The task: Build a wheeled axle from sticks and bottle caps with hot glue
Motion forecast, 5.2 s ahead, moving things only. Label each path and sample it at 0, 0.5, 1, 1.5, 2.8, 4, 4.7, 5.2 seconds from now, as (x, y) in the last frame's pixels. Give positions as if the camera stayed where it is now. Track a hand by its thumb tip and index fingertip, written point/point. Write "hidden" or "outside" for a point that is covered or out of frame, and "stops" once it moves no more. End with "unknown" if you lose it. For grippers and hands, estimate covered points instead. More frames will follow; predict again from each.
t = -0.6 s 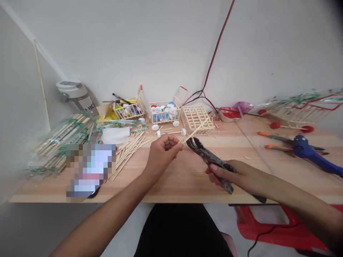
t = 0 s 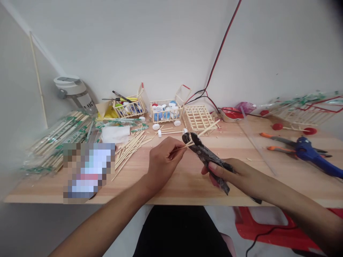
dark gray cutting pliers: (208, 157) (204, 156) (201, 155) (200, 154) (204, 153) (199, 154) stops
thin wooden stick: (186, 146) (187, 147) (188, 147) (188, 147) (173, 143) (180, 140) stops
wooden stick offcut: (208, 128) (204, 120) stops
left hand: (184, 148)/(185, 151) (184, 149)/(187, 151) (184, 149)/(188, 150) (183, 150)/(187, 150) (175, 146)/(175, 149) (178, 143)/(182, 143) stops
right hand: (207, 164)/(207, 178) (202, 165)/(206, 178) (200, 164)/(204, 177) (198, 164)/(206, 177) (198, 155)/(206, 172) (199, 157)/(199, 174) stops

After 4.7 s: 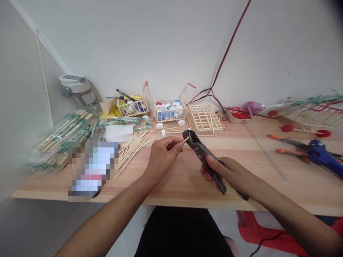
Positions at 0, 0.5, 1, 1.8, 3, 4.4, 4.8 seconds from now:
dark gray cutting pliers: (204, 154) (204, 154) (203, 153) (202, 153) (199, 152) (209, 149) (210, 149)
thin wooden stick: (185, 141) (185, 141) (184, 142) (183, 141) (184, 140) (190, 142) (182, 148)
left hand: (184, 143)/(186, 145) (185, 144)/(186, 143) (183, 144)/(186, 143) (181, 144)/(185, 145) (181, 145)/(184, 147) (186, 146)/(190, 144) (171, 129)/(181, 142)
right hand: (205, 156)/(204, 176) (204, 156)/(203, 175) (204, 157)/(203, 176) (204, 158)/(201, 175) (199, 159)/(201, 173) (205, 159)/(213, 168) (209, 158)/(218, 175)

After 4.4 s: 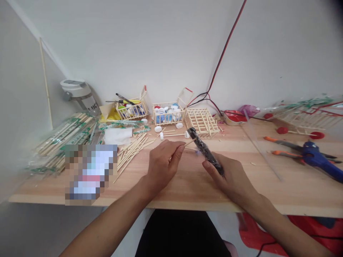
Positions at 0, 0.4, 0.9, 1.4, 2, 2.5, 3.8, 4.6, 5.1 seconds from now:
dark gray cutting pliers: (206, 151) (206, 151) (202, 155) (200, 155) (201, 153) (197, 150) (219, 133) stops
thin wooden stick: (186, 144) (180, 150) (185, 150) (185, 150) (186, 149) (183, 147) (174, 154) (168, 154) (166, 151)
short wooden stick: hidden hidden hidden hidden hidden hidden (175, 151) (167, 152) (165, 149)
left hand: (183, 149)/(187, 147) (168, 133)/(178, 144) (185, 151)/(187, 157) (183, 151)/(185, 157) (184, 150)/(188, 152) (181, 149)/(184, 153) (179, 153)/(177, 149) (172, 154)/(170, 153) (168, 153)/(169, 152)
right hand: (202, 161)/(210, 170) (206, 160)/(215, 177) (201, 164)/(214, 178) (198, 164)/(209, 175) (200, 162)/(210, 170) (196, 159)/(201, 164) (217, 142)/(217, 155) stops

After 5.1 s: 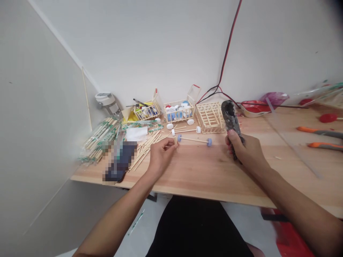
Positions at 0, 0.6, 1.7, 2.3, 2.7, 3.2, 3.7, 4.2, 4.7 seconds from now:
dark gray cutting pliers: (232, 124) (232, 124) (233, 125) (231, 130) (235, 133) (239, 135) (238, 143) (234, 150) (235, 153)
thin wooden stick: (176, 143) (192, 152) (183, 146) (196, 148) (211, 151) (214, 151) (205, 159) (205, 163) (206, 164)
short wooden stick: (175, 142) (188, 144) hidden hidden (171, 150) stops
left hand: (178, 145)/(179, 145) (196, 150)/(192, 148) (182, 148)/(185, 151) (200, 149)/(204, 148) (210, 152)/(215, 153) (213, 154)/(217, 156) (215, 155)/(215, 148) (217, 158)/(212, 161) (220, 159)/(215, 163)
right hand: (229, 131)/(229, 147) (229, 132)/(229, 146) (229, 132)/(230, 147) (220, 138)/(219, 151) (218, 146)/(222, 160) (221, 149)/(223, 156) (235, 157)/(239, 157) (233, 165)/(245, 152) (235, 168)/(248, 156)

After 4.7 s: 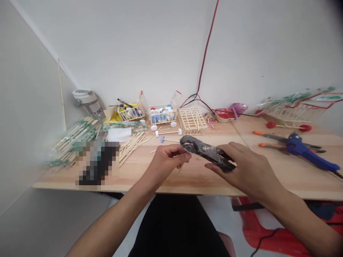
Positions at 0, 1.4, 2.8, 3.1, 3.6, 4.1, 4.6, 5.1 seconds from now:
dark gray cutting pliers: (206, 151) (202, 153) (208, 152) (213, 148) (215, 141) (210, 140) (206, 144) (215, 139)
thin wooden stick: (182, 161) (178, 162) (174, 154) (165, 141) (167, 142) (185, 142) (196, 141) (190, 167)
left hand: (193, 156)/(190, 160) (188, 156)/(185, 160) (181, 150)/(181, 150) (171, 138)/(171, 139) (181, 143)/(178, 141) (199, 140)/(199, 148) (200, 142)/(199, 149) (199, 176)/(193, 178)
right hand: (206, 164)/(216, 153) (202, 165)/(210, 156) (214, 146)/(202, 173) (221, 142)/(201, 163) (226, 136)/(197, 146) (222, 135)/(193, 145) (214, 137)/(192, 150) (227, 135)/(198, 142)

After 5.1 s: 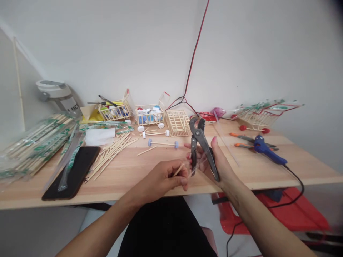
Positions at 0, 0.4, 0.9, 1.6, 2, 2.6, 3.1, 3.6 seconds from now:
dark gray cutting pliers: (201, 141) (200, 141) (200, 141) (202, 138) (232, 130) (260, 137) (218, 141) (227, 139)
thin wooden stick: (178, 170) (155, 147) (145, 147) (167, 179) (178, 195) hidden hidden (155, 156)
left hand: (188, 178)/(182, 181) (170, 151)/(169, 148) (163, 142)/(162, 147) (200, 191)/(204, 194) (177, 191)/(178, 198) (158, 153)/(158, 160) (201, 163)/(204, 155) (174, 159)/(166, 170)
right hand: (211, 137)/(185, 144) (211, 138)/(187, 147) (208, 140)/(189, 145) (212, 136)/(190, 142) (249, 126)/(216, 128) (252, 131)/(241, 124) (217, 141)/(200, 131) (223, 133)/(209, 133)

